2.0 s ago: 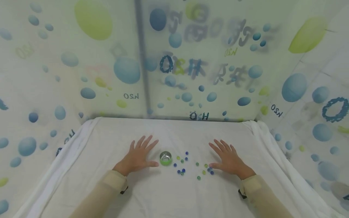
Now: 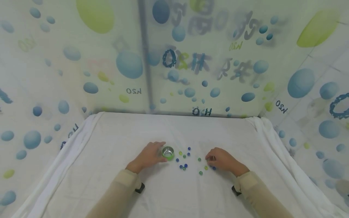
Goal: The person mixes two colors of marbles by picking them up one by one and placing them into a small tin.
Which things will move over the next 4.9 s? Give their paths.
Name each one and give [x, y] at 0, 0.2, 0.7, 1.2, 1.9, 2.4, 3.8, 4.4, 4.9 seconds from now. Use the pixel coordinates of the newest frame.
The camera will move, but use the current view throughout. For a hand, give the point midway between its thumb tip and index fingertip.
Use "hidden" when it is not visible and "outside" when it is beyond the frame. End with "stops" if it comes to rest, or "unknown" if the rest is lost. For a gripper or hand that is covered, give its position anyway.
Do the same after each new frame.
yellow-green marble: [208, 160] [207, 160] [207, 160] [202, 156] [199, 155] [195, 152] [178, 152] [173, 152] [171, 150]
right hand: [204, 162] [204, 161] [203, 160] [200, 157] [195, 155] [191, 154] [174, 153] [169, 152] [167, 152]

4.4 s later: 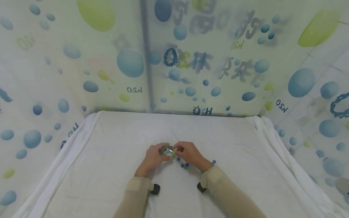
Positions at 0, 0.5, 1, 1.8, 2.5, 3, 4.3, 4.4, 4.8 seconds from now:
right hand: [170, 151] [168, 151] [172, 152] [179, 155] [189, 149] [198, 146] [212, 161] stops

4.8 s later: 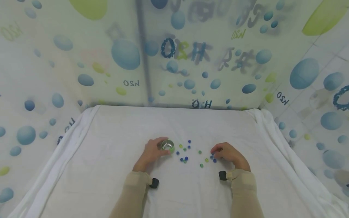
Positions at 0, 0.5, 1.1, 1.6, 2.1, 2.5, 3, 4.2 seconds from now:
blue marble: [213, 154] [207, 148] [196, 141] [187, 142] [178, 143] [175, 144] [173, 146] [168, 147]
right hand: [211, 154] [204, 148] [194, 142] [185, 143] [177, 146] [174, 148] stops

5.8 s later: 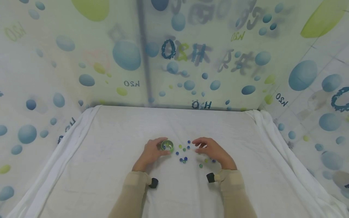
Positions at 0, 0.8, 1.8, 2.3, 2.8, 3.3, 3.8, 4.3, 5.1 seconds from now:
blue-green marble: [211, 158] [211, 158] [211, 158] [211, 158] [207, 155] [200, 151] [194, 150] [188, 148] [181, 147]
right hand: [191, 147] [201, 154] [208, 158] [207, 158] [205, 155] [196, 152] [190, 150] [185, 148] [179, 149]

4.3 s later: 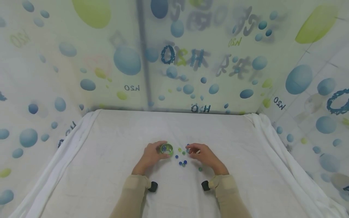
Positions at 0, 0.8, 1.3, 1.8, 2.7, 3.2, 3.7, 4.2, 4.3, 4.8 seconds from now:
blue-green marble: [188, 151] [180, 150] [177, 150] [175, 151] hidden hidden hidden hidden hidden hidden
right hand: [185, 151] [178, 152] [175, 152] [172, 153] [174, 152] [179, 150] [185, 151] [192, 153] [194, 154] [202, 157]

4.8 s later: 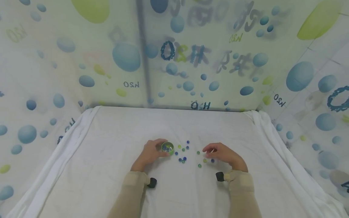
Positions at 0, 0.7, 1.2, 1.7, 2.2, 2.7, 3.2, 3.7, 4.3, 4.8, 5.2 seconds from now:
dark blue marble: [213, 160] [213, 160] [211, 160] [207, 154] [199, 153] [191, 150] [183, 149] [177, 149] [170, 149] hidden hidden
right hand: [202, 154] [208, 157] [207, 158] [203, 154] [195, 152] [187, 149] [180, 150] [174, 151] [173, 151] [177, 148] [183, 148]

